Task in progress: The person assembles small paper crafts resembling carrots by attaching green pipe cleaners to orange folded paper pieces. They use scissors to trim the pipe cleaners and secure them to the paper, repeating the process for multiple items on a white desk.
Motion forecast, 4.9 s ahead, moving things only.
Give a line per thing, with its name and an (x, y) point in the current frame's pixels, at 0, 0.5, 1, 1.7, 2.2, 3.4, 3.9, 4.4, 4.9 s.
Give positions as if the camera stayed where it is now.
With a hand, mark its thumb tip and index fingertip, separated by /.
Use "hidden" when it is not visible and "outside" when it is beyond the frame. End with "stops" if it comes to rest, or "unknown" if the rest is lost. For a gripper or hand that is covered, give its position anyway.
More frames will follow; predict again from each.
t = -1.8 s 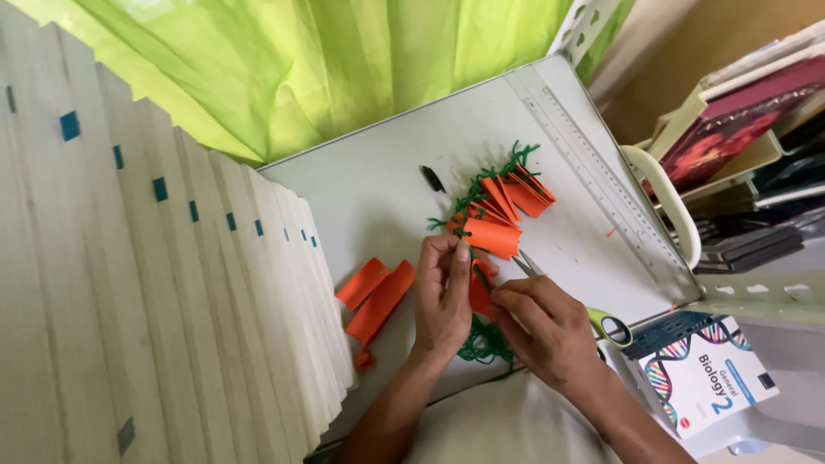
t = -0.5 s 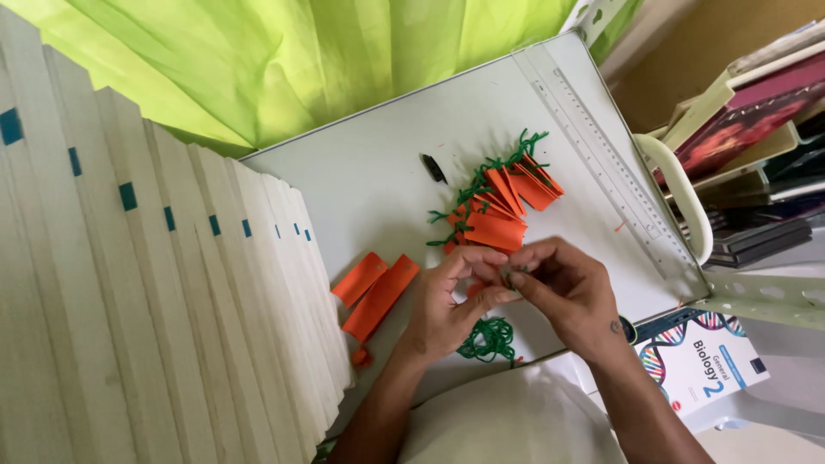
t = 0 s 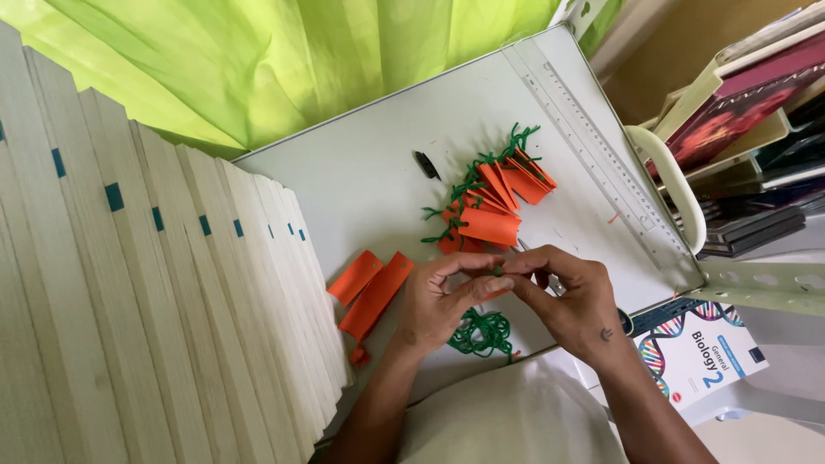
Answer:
orange folded paper with green yarn tie: (491, 289) (493, 293) (502, 291) (500, 287) (497, 278) (509, 305) (497, 294) (500, 298) (505, 293)
left hand: (496, 283)/(499, 263) (491, 273)/(491, 268) (502, 277)/(493, 266) (493, 269)/(496, 250) (489, 266)/(488, 255) (504, 281)/(500, 268) (491, 267)/(494, 265) (491, 274)/(493, 268) (498, 275)/(500, 272)
right hand: (512, 280)/(512, 271) (511, 280)/(508, 270) (510, 270)/(509, 260) (515, 268)/(511, 254) (519, 257)/(509, 251) (518, 268)/(516, 256) (520, 274)/(520, 262) (517, 289)/(522, 274) (522, 289)/(521, 276)

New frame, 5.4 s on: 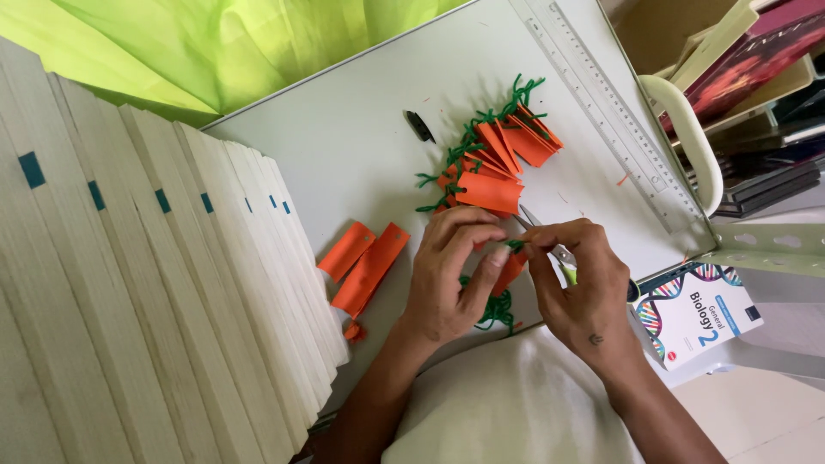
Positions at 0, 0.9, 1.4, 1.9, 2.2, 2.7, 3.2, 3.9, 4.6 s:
orange folded paper with green yarn tie: (509, 269) (481, 265) (494, 276) (510, 278) (515, 283) (508, 287) (512, 280) (504, 240) (493, 260)
left hand: (502, 248)/(498, 234) (495, 244)/(494, 244) (497, 245)/(494, 245) (503, 264)/(510, 244) (512, 261)/(514, 245) (498, 247)/(499, 247) (514, 257)/(509, 251) (493, 245)/(495, 244) (520, 262)/(503, 227)
right hand: (534, 245)/(548, 236) (511, 268)/(515, 251) (513, 263)/(515, 247) (529, 250)/(532, 239) (529, 249)/(535, 241) (532, 252)/(537, 248) (529, 253)/(534, 246) (546, 251)/(547, 242) (551, 248)/(575, 228)

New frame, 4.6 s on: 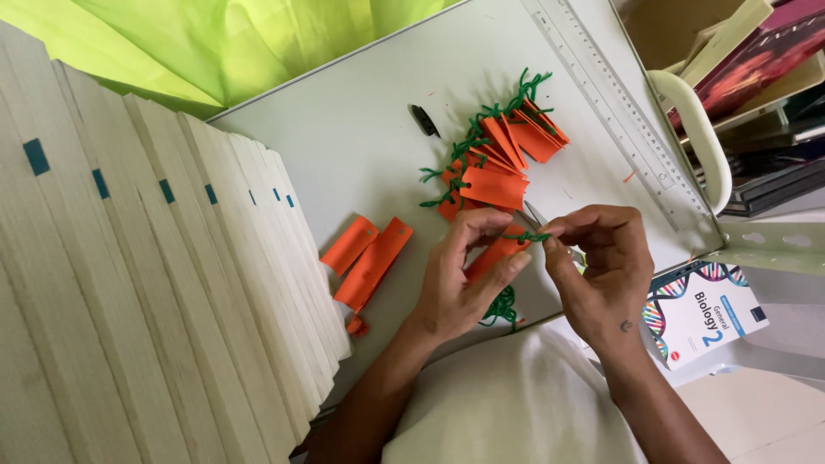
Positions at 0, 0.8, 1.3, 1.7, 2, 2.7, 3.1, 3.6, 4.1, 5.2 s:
orange folded paper with green yarn tie: (495, 255) (530, 278) (537, 279) (506, 272) (494, 266) (492, 262) (492, 263) (498, 271) (510, 279) (515, 234)
green-handled scissors: (576, 255) (576, 255) (576, 255) (576, 255) (576, 255) (568, 262) (590, 303) (555, 305) (573, 266) (601, 224)
left hand: (522, 257)/(506, 222) (519, 249)/(510, 235) (517, 255)/(516, 236) (509, 242)/(513, 223) (503, 246)/(504, 231) (474, 230)/(481, 218) (478, 229)/(485, 219) (492, 237)/(493, 227) (505, 251)/(507, 242) (479, 269)/(478, 244)
right hand: (553, 244)/(578, 224) (561, 236)/(572, 223) (561, 231)/(574, 216) (557, 238)/(563, 210) (600, 301)/(625, 245) (602, 313)/(615, 274) (634, 385)/(575, 312) (597, 366)/(535, 344) (584, 328)/(547, 303) (608, 266)/(642, 244)

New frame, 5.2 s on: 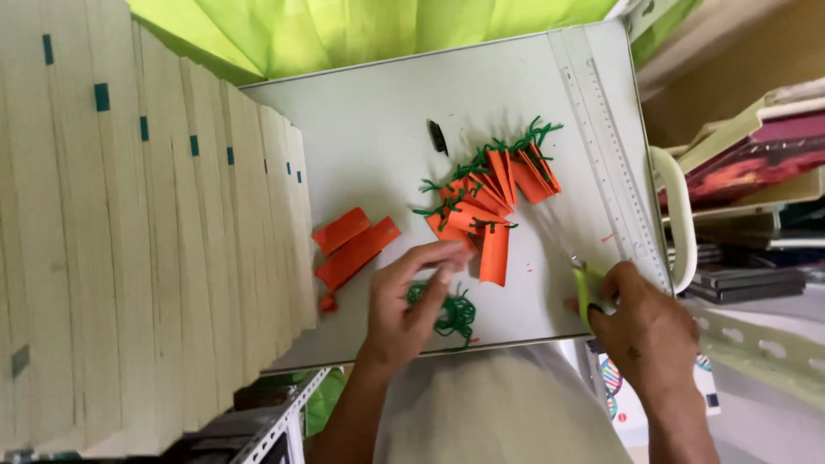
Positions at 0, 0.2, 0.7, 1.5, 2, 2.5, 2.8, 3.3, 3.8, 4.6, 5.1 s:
green-handled scissors: (577, 263) (575, 258) (549, 274) (556, 286) stops
tangled green yarn bundle: (449, 312) (449, 312) (448, 302) (429, 285) (452, 294) (461, 301) (450, 292) (464, 290) (463, 292) (452, 297) (438, 296)
left hand: (450, 269)/(456, 247) (422, 289)/(423, 271) (442, 307)/(446, 284) (461, 289)/(455, 286) (449, 259)/(471, 237) (463, 305)/(459, 240) (452, 308)/(449, 232) (460, 301)/(466, 304) (465, 304)/(470, 279) (445, 310)/(447, 282) (374, 225)/(371, 225)
right hand: (577, 305)/(614, 293) (571, 302)/(600, 266) (580, 325)/(594, 272) (464, 272)/(462, 254) (468, 307)/(476, 295) (474, 290)/(463, 289) (462, 302)/(455, 295) (516, 271)/(518, 273) (540, 257)/(522, 265) (517, 264)/(518, 253) (458, 275)/(448, 266)

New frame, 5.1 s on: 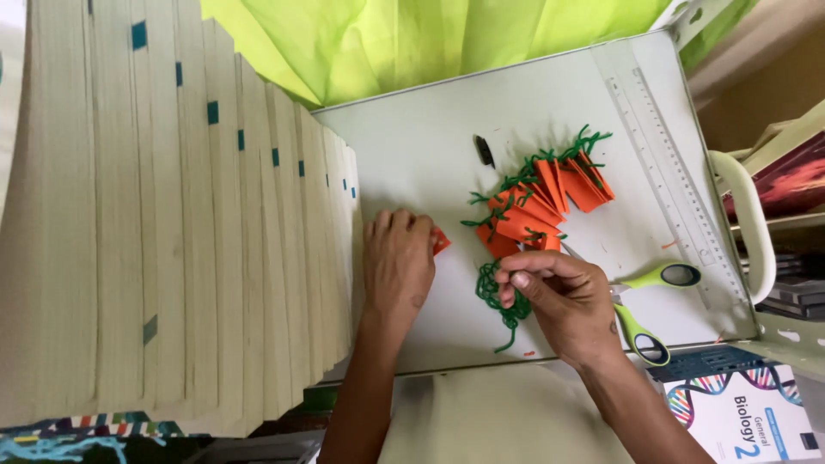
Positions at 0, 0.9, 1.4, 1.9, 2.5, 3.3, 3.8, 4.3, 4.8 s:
orange folded paper piece: (434, 240) (501, 264) (503, 279) (504, 281) (506, 288) (461, 253) stops
tangled green yarn bundle: (503, 294) (527, 303) (527, 303) (527, 303) (527, 303) (527, 285) (529, 282) (524, 274) (538, 284)
left hand: (432, 234)/(429, 234) (496, 281)/(493, 269) (491, 275)/(476, 246) (487, 274)/(493, 259) (495, 262)/(499, 257) (441, 229)/(444, 225) (442, 227)/(443, 224) (439, 225)/(438, 211) (443, 222)/(443, 211)
right hand: (518, 277)/(508, 267) (511, 267)/(518, 257) (521, 277)/(520, 264) (520, 277)/(524, 260) (521, 271)/(531, 258) (516, 291)/(514, 272) (514, 286)/(515, 268) (507, 296)/(514, 292) (510, 310)/(512, 293)

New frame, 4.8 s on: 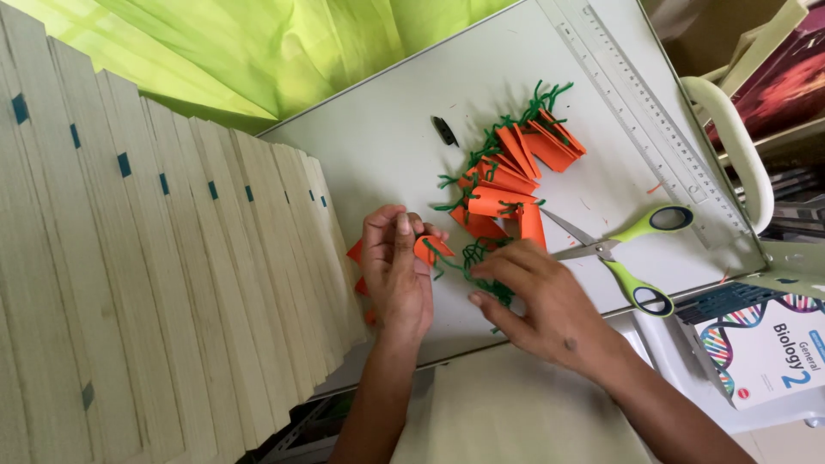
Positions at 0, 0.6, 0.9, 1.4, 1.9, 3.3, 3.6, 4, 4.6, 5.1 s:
orange folded paper piece: (431, 249) (463, 242) (459, 240) (439, 233) (444, 244) (466, 263) (470, 254) (470, 257) (458, 264) (457, 275)
green-handled scissors: (602, 247) (602, 247) (603, 251) (624, 307) (575, 320) (525, 304) (522, 304) (528, 314) (525, 336) (519, 335)
left hand: (405, 222)/(404, 211) (441, 218)/(438, 205) (429, 210)/(431, 197) (400, 206)/(404, 197) (418, 212)/(421, 203) (461, 212)/(460, 199) (471, 209)/(471, 198) (473, 212)/(470, 201) (463, 212)/(463, 204) (459, 219)/(462, 212)
right hand: (484, 297)/(484, 280) (637, 327)/(657, 251) (645, 296)/(654, 222) (662, 366)/(668, 300) (626, 376)/(614, 297) (586, 343)/(560, 286) (579, 342)/(551, 288) (587, 351)/(559, 295) (562, 401)/(532, 337) (576, 411)/(523, 348)

